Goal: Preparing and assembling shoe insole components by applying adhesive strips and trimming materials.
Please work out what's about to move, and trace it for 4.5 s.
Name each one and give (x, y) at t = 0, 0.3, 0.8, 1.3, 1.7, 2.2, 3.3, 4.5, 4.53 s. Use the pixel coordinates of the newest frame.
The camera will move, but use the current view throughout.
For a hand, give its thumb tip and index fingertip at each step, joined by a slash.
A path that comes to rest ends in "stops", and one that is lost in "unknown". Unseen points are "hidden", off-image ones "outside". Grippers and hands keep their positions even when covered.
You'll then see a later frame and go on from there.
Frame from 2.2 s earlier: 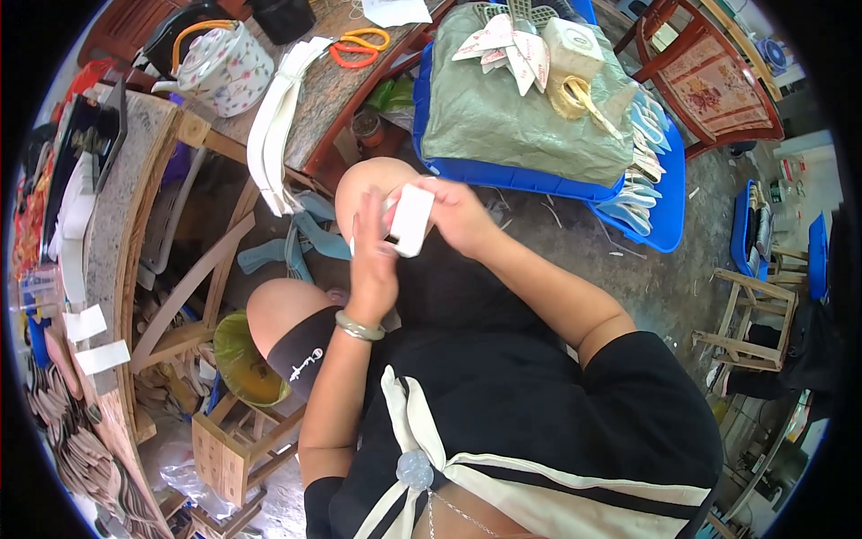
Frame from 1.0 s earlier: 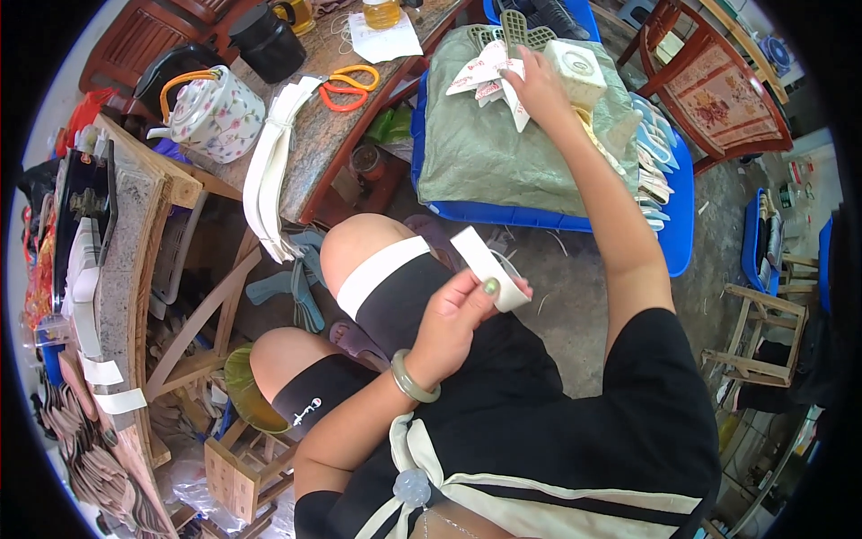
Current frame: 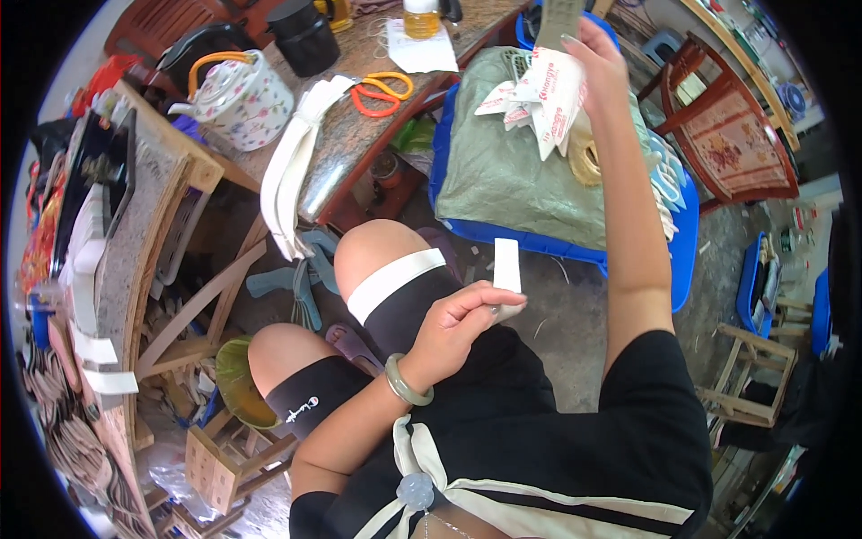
light blue pointed insole: (558, 74) (343, 291) (282, 481) (284, 452) (225, 432) (218, 429) (220, 444) (198, 459) (200, 459)
white adhesive edging strip: (506, 276) (414, 321) (214, 403) (226, 383) (265, 393) (231, 412) (248, 398) (218, 392) (219, 394)
left hand: (492, 307)/(512, 277) (269, 285)/(357, 250) (294, 502)/(273, 473) (299, 474)/(278, 452) (209, 446)/(201, 428) (204, 445)/(200, 432) (220, 459)/(198, 431) (201, 475)/(187, 441) (201, 475)/(188, 441)
right hand: (567, 42)/(571, 19) (392, 338)/(387, 354) (212, 409)/(210, 394) (231, 384)/(226, 378) (209, 372)/(187, 342) (206, 399)/(200, 392) (216, 397)/(218, 395) (219, 392)/(228, 399) (220, 394)/(230, 400)

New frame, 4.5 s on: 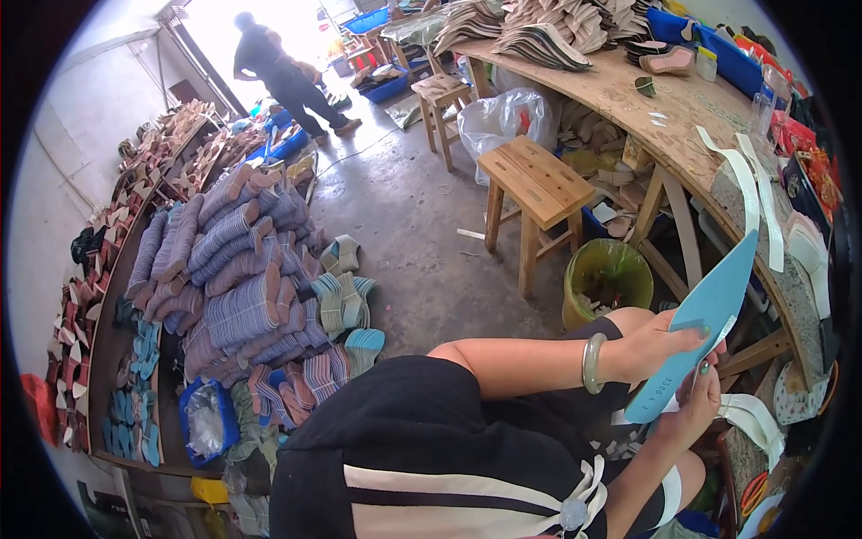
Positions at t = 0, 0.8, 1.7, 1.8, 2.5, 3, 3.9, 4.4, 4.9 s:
light blue pointed insole: (698, 325) (699, 313) (695, 359) (696, 364) (696, 347) (687, 322) (681, 313) (665, 325) (673, 406)
white adhesive edging strip: (706, 358) (701, 368) (671, 403) (668, 407) (673, 397) (672, 392) (663, 386) (672, 399) (696, 417)
left hand: (701, 333)/(720, 334) (704, 323)/(717, 328) (700, 364)/(707, 360) (700, 366)/(706, 366) (694, 374)/(701, 369) (686, 352)/(703, 342) (677, 348)/(681, 347) (684, 385)/(704, 379) (664, 421)/(668, 411)
right hand: (708, 363)/(694, 359) (704, 369)/(691, 365) (693, 381)/(684, 379) (692, 382)/(681, 381) (688, 401)/(691, 386) (662, 418)/(672, 407) (648, 406)/(659, 395) (668, 404)/(679, 404) (721, 429)/(730, 416)

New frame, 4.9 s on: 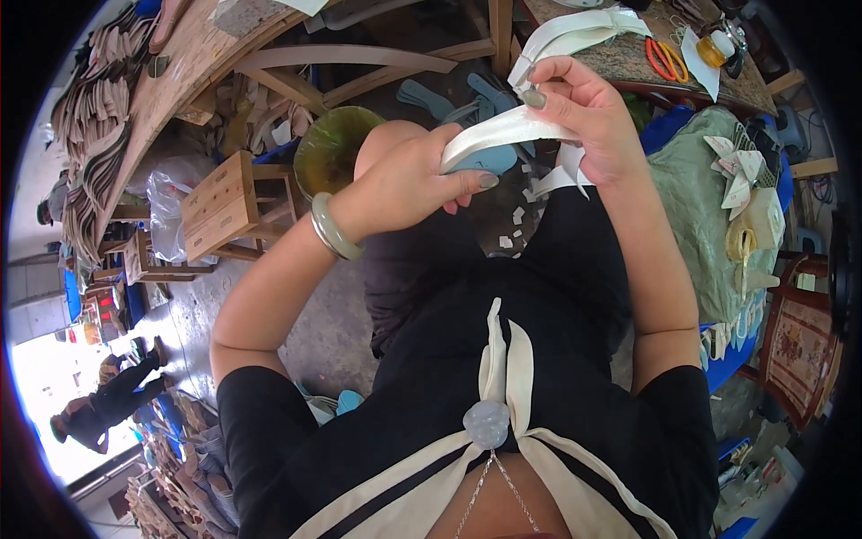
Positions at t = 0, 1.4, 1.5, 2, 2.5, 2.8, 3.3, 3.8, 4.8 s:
light blue pointed insole: (471, 156) (440, 159) (438, 159) (437, 143) (437, 149) (438, 140) (435, 152) (438, 109) (454, 217)
white adhesive edging strip: (501, 129) (381, 89) (374, 86) (366, 58) (337, 76) (342, 62) (331, 96) (343, 48) (439, 311)
scissors with orange and yellow handles: (663, 57) (663, 57) (663, 57) (663, 57) (663, 57) (663, 57) (663, 57) (663, 59) (529, 219)
left hand: (484, 178)/(478, 161) (434, 114)/(438, 94) (436, 109)/(431, 96) (437, 108)/(442, 90) (442, 119)/(459, 114) (445, 109)/(457, 106) (478, 149)/(481, 135) (470, 101)/(471, 92) (480, 158)/(468, 140)
right hand: (537, 97)/(527, 77) (455, 151)/(451, 129) (465, 147)/(458, 126) (480, 150)/(480, 140) (512, 145)/(497, 142) (501, 154)/(500, 146) (527, 148)/(512, 139) (662, 54)/(669, 44) (502, 282)/(516, 192)

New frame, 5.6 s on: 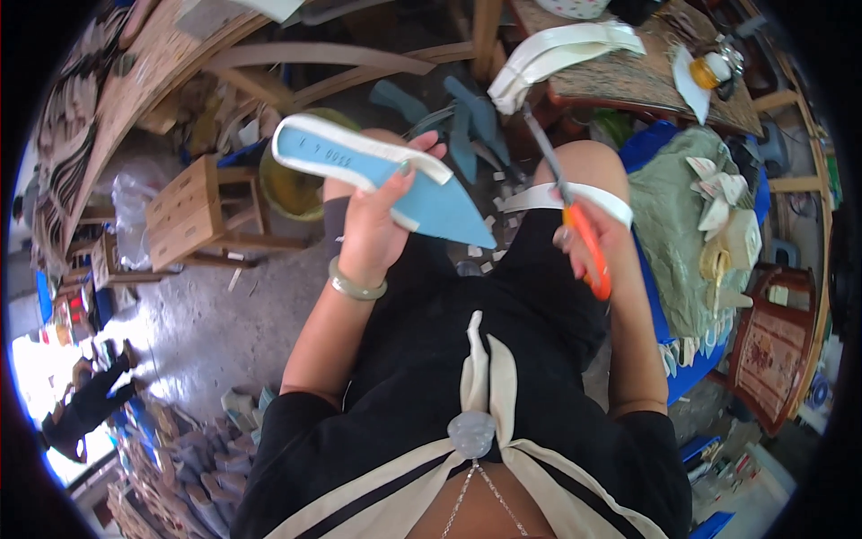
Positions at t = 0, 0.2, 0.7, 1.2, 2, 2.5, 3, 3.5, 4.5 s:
light blue pointed insole: (388, 181) (398, 183) (436, 167) (431, 193) (448, 222) (500, 184) (533, 190) (593, 163) (623, 72)
white adhesive edging strip: (283, 131) (302, 121) (354, 101) (383, 98) (479, 112) (560, 99) (569, 129) (635, 140) (631, 75)
scissors with orange and yellow handles: (571, 218) (652, 122) (646, 63) (646, 63) (646, 63) (646, 63) (646, 63) (646, 63) (651, 257)
left hand: (412, 164)/(419, 140) (421, 176)/(440, 164) (469, 169)/(479, 165) (319, 112)/(421, 93) (421, 81)/(503, 147) (520, 212)/(520, 160) (523, 199)/(509, 148) (514, 194)/(533, 159) (613, 72)/(610, 69)
right hand: (555, 234)/(555, 197) (638, 108)/(646, 101) (544, 123)/(525, 147) (474, 229)/(460, 227) (470, 122)/(435, 106) (647, 105)/(511, 37) (607, 115)/(576, 79) (672, 107)/(655, 90) (641, 271)/(656, 234)

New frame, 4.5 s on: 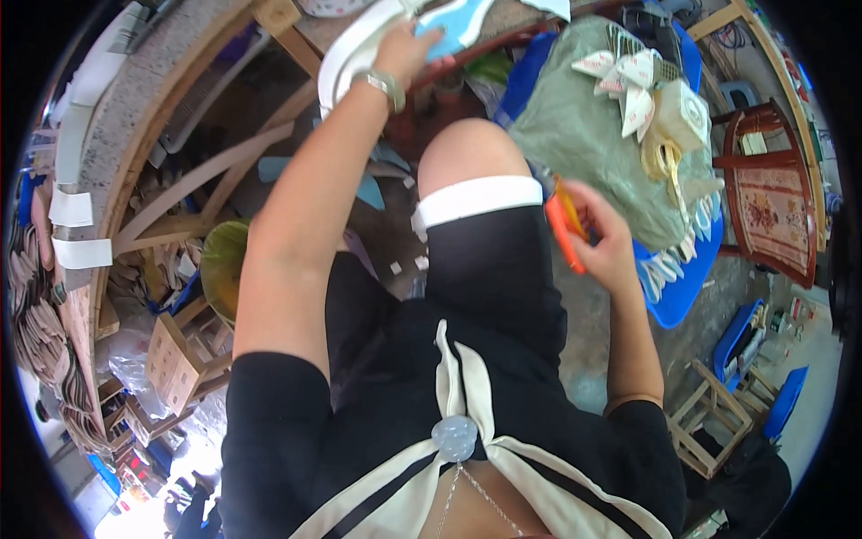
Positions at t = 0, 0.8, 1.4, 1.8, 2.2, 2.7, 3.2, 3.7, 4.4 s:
light blue pointed insole: hidden hidden hidden hidden hidden hidden (630, 85) (715, 84) (709, 41)
white adhesive edging strip: (474, 16) outside stops
white adhesive edging strip: (477, 195) (414, 242) (400, 209) (514, 57) (233, 300) (205, 322) (301, 229) (331, 205) (324, 179)
scissors with orange and yellow handles: (564, 220) (501, 276) stops
left hand: (442, 31)/(441, 28) (698, 452)/(716, 440) outside outside/(724, 503) (203, 245)/(215, 180) (76, 383)/(66, 314) (277, 224)/(266, 176) (322, 224)/(331, 190) (334, 240)/(300, 183)
right hand: (566, 233)/(564, 186) (500, 192)/(487, 171) (493, 181)/(489, 175) (548, 54)/(547, 47) (389, 152)/(382, 136) (484, 173)/(465, 169) (621, 76)/(632, 47) (742, 83)/(746, 75) (708, 37)/(700, 17)

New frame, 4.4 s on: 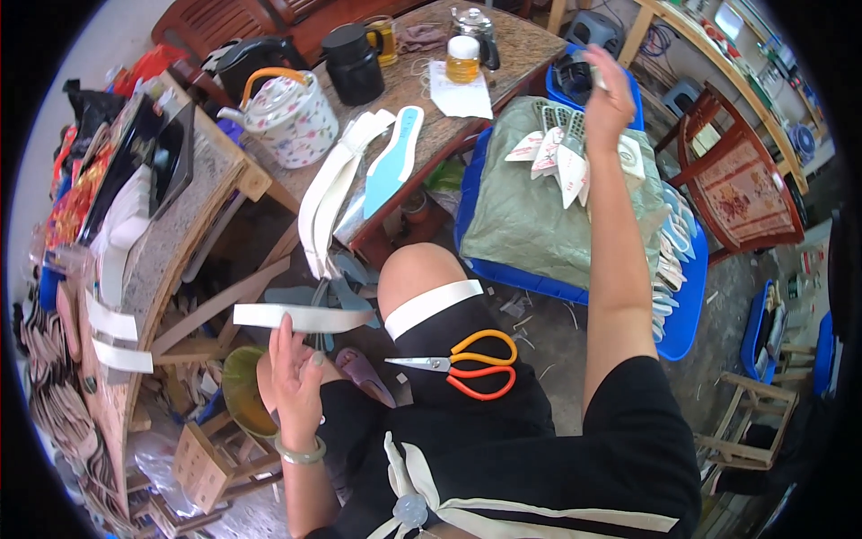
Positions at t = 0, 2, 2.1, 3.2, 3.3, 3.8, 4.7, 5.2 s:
light blue pointed insole: (597, 77) (255, 383) (249, 386) (251, 366) (242, 379) (238, 398) (223, 430) (210, 456)
white adhesive edging strip: (303, 318) (284, 369) (291, 371) (277, 366) (272, 374) (271, 386) (267, 416) (261, 447)
left hand: (322, 361)/(290, 319) (235, 396)/(241, 374) (231, 400)/(241, 383) (253, 384)/(246, 346) (232, 397)/(233, 337) (223, 404)/(234, 361) (190, 443)/(193, 389) (182, 479)/(169, 418)
right hand: (596, 72)/(581, 58) (277, 361)/(272, 356) (286, 355)/(281, 357) (261, 363)/(263, 356) (244, 367)/(244, 361) (276, 381)/(273, 376) (292, 403)/(284, 394) (302, 436)/(287, 424)

